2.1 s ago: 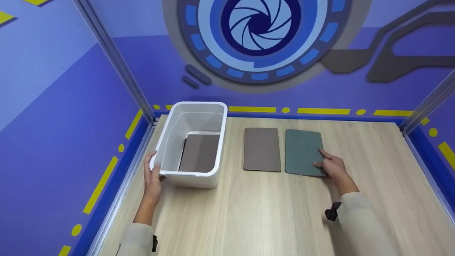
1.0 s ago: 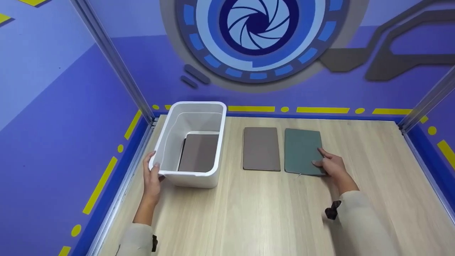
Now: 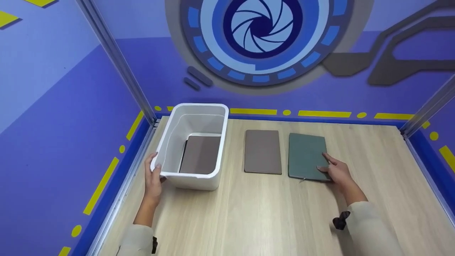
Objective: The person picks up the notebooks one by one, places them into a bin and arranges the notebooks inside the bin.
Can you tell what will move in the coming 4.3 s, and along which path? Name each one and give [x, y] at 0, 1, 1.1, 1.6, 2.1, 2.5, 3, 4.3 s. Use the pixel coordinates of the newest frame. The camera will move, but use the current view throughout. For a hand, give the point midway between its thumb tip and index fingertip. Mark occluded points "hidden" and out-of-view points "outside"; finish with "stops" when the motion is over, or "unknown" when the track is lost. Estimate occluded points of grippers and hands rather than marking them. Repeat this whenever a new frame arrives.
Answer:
green notebook: [309, 156] [309, 153] [309, 153] [308, 147] [304, 143] [290, 136] [268, 129] [217, 130]
right hand: [324, 161] [325, 157] [325, 156] [325, 151] [320, 148] [309, 140] [287, 134] [236, 132]

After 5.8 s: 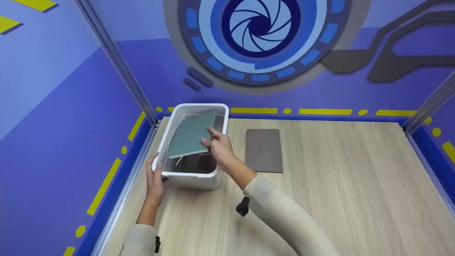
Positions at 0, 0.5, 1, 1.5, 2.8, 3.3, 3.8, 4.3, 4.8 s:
green notebook: [192, 136] [191, 138] [200, 153] stops
right hand: [208, 135] [207, 139] [212, 142] [213, 137] [272, 150] [278, 159] [273, 164] [275, 164] [277, 158]

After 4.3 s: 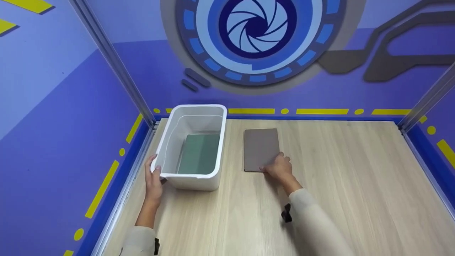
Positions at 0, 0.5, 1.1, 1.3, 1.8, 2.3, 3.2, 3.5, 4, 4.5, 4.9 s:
right hand: [273, 164] [275, 158] [276, 157] stops

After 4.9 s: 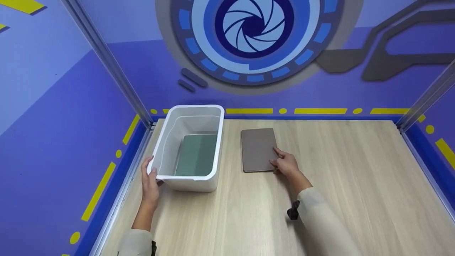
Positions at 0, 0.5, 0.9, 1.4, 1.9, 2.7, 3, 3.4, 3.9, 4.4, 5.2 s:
brown notebook: [259, 150] [259, 148] [258, 145] [256, 140] [254, 133] [243, 123] [237, 122] [224, 124] [207, 131] [196, 133] [192, 139]
right hand: [276, 156] [276, 155] [276, 150] [273, 145] [272, 139] [262, 130] [256, 129] [243, 130] [226, 136] [215, 137] [210, 142]

